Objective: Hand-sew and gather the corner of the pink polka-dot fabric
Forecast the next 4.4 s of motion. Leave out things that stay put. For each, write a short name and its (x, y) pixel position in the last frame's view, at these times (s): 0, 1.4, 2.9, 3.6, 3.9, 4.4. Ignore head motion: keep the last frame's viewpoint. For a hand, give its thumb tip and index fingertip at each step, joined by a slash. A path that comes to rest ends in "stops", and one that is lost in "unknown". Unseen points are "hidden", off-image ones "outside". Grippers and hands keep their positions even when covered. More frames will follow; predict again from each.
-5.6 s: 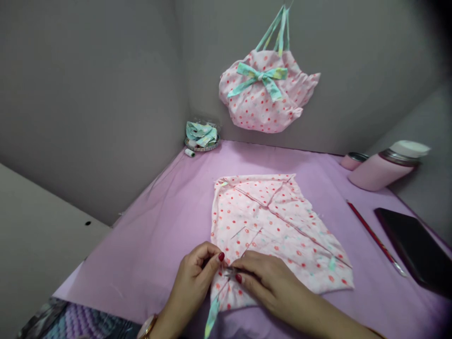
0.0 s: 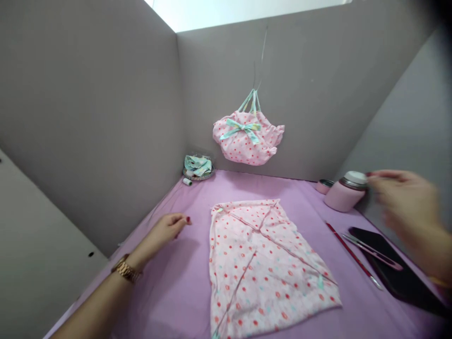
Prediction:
sewing needle with thread: (367, 175) (279, 223) (279, 231) (265, 241) (253, 253) (258, 253)
left hand: (188, 219)/(190, 226) (252, 240)/(248, 252) (260, 263)/(254, 277) (256, 245)/(256, 252) (252, 239)/(255, 243) (253, 256)/(255, 262)
right hand: (355, 169)/(347, 170) (277, 222)/(280, 232) (270, 237)/(272, 245) (264, 240)/(267, 247) (253, 258)/(259, 267) (260, 252)/(264, 260)

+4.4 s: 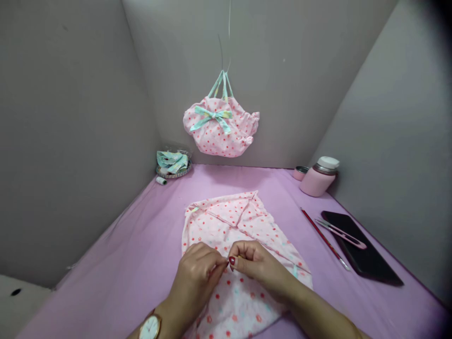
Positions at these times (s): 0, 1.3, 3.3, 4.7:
pink polka-dot fabric with mint strap: (237, 235) (237, 235) (237, 235) (260, 225)
left hand: (224, 262)/(226, 269) (201, 255)/(209, 259) outside (251, 302)/(270, 303)
right hand: (228, 260)/(235, 266) (231, 271)/(234, 271) (313, 308)/(316, 319) (321, 236)/(303, 224)

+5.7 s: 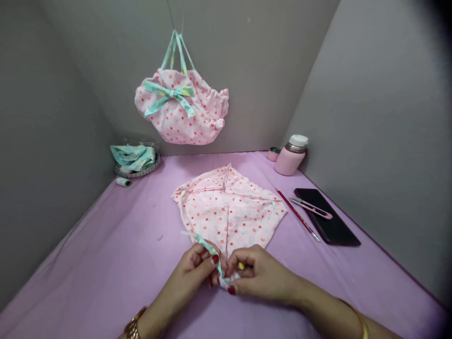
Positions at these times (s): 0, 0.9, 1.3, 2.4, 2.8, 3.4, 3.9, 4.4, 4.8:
left hand: (221, 255)/(219, 259) (233, 260)/(231, 286) (239, 266)/(235, 292) (232, 252)/(229, 262) (227, 245)/(225, 254) (218, 242)/(215, 249) (222, 248)/(221, 257) (226, 263)/(230, 271) (224, 259)/(226, 269)
right hand: (230, 286)/(228, 284) (236, 252)/(232, 246) (231, 267)/(230, 263) (231, 247)/(239, 253) (236, 248)/(239, 259) (215, 292)/(217, 297) (227, 264)/(235, 273) (224, 262)/(233, 271) (226, 256)/(232, 270)

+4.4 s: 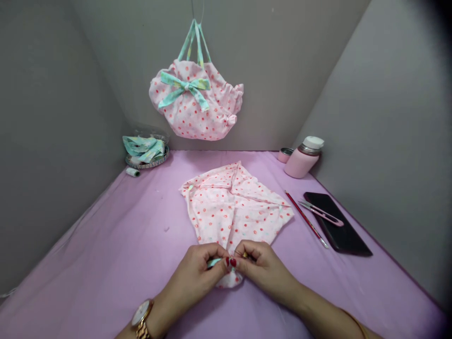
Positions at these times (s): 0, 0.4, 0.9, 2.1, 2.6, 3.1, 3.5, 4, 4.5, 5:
left hand: (231, 260)/(235, 267) (229, 255)/(231, 265) (224, 248)/(224, 262) (225, 254)/(228, 268) (226, 258)/(230, 270) (227, 263)/(233, 266) (226, 262)/(235, 259) (226, 259)/(231, 265) (225, 260)/(233, 264) (225, 259)/(229, 266)
right hand: (229, 258)/(238, 268) (232, 252)/(236, 267) (233, 268)/(239, 275) (232, 264)/(235, 275) (231, 263)/(233, 271) (232, 262)/(237, 273) (231, 262)/(231, 270) (234, 262)/(231, 267) (231, 266)/(228, 260) (233, 261)/(232, 266)

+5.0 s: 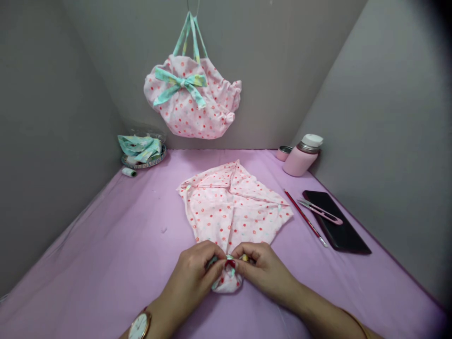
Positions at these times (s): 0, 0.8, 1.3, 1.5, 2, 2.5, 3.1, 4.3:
left hand: (223, 261)/(227, 267) (219, 261)/(226, 269) (216, 259)/(221, 265) (218, 257)/(223, 263) (220, 248)/(218, 254) (225, 253)/(223, 262) (228, 266)/(228, 273) (229, 265)/(236, 268)
right hand: (232, 262)/(230, 268) (235, 253)/(233, 256) (238, 264)/(231, 269) (231, 270)/(233, 265) (238, 277)/(233, 279) (231, 270)/(231, 265) (238, 260)/(242, 264) (237, 269)/(240, 275)

